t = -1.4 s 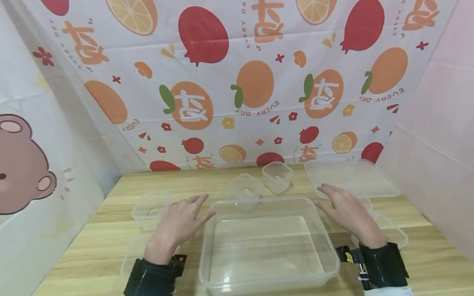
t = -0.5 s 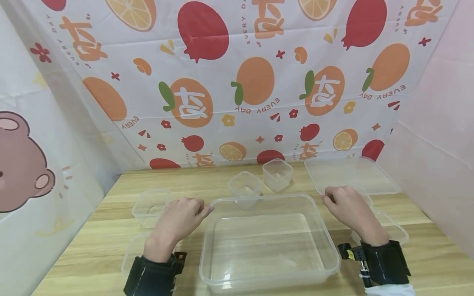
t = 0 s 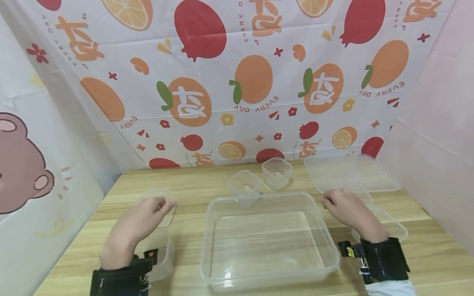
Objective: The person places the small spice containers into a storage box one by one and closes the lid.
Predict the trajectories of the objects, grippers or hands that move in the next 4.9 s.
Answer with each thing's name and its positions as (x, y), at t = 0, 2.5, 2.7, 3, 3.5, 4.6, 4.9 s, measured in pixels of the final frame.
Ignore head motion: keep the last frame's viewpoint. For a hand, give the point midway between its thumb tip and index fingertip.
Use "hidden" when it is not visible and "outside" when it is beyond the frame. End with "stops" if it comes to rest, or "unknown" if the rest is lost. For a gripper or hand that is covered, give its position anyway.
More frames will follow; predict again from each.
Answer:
small clear square container: (157, 251) hidden (158, 250) (160, 237) (167, 219) (188, 202) (193, 203)
right hand: (312, 206) (309, 221) stops

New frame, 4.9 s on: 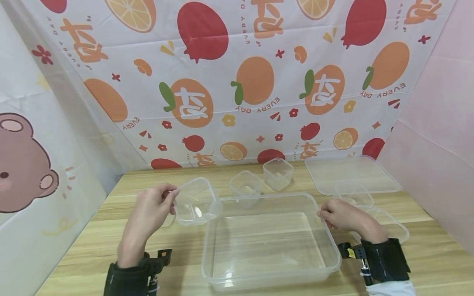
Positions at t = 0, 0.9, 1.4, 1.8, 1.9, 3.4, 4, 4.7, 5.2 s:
small clear square container: (199, 201) (216, 206) (220, 207) (224, 208) (225, 209) (228, 216) (228, 217) (226, 218) (228, 223)
left hand: (165, 194) (185, 196) (191, 197) (195, 199) (197, 199) (202, 204) (203, 205) (200, 204) (201, 208)

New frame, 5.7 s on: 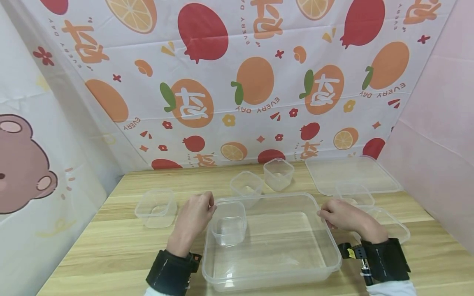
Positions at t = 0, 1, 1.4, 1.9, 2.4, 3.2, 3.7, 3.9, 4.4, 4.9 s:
left hand: (201, 208) (200, 211) (199, 210) (200, 209) (190, 203) (169, 201) (161, 207) (161, 208) (144, 207) (128, 205)

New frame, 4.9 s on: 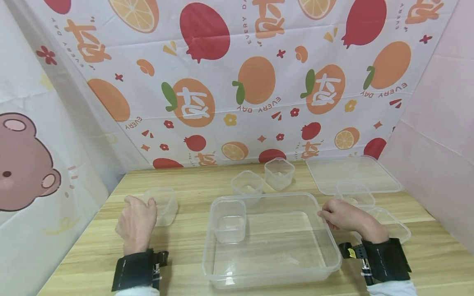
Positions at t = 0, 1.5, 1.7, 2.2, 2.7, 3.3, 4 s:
small clear square container: (161, 206) (166, 205) (165, 205) (167, 203) (171, 189) (179, 183) (189, 180)
left hand: (130, 204) (131, 214) (131, 214) (132, 211) (137, 200) (145, 196) (153, 192)

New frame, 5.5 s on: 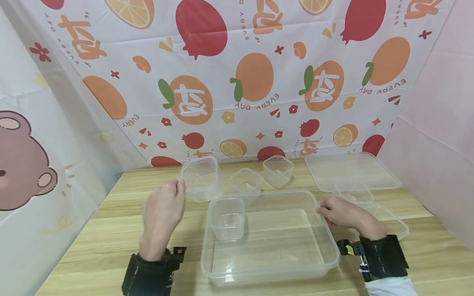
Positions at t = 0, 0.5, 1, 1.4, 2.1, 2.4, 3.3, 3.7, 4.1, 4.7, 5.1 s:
small clear square container: (201, 179) (210, 181) (220, 185) (224, 186) (228, 189) (231, 185) (246, 183) (252, 186) (256, 190) (258, 197) (261, 205)
left hand: (165, 191) (174, 192) (185, 193) (190, 195) (192, 196) (192, 192) (207, 191) (213, 193) (218, 196) (222, 199) (227, 202)

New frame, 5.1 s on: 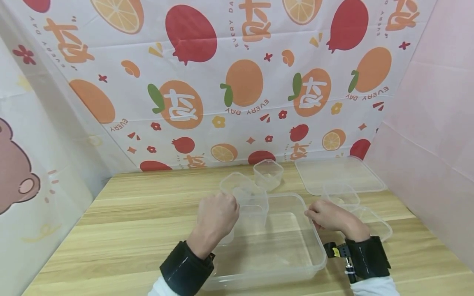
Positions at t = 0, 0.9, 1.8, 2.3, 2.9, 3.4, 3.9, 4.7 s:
small clear square container: (250, 209) (250, 214) (251, 219) stops
left hand: (217, 207) (218, 212) (219, 217) (219, 218) (219, 219) (219, 218) (220, 219) (211, 211)

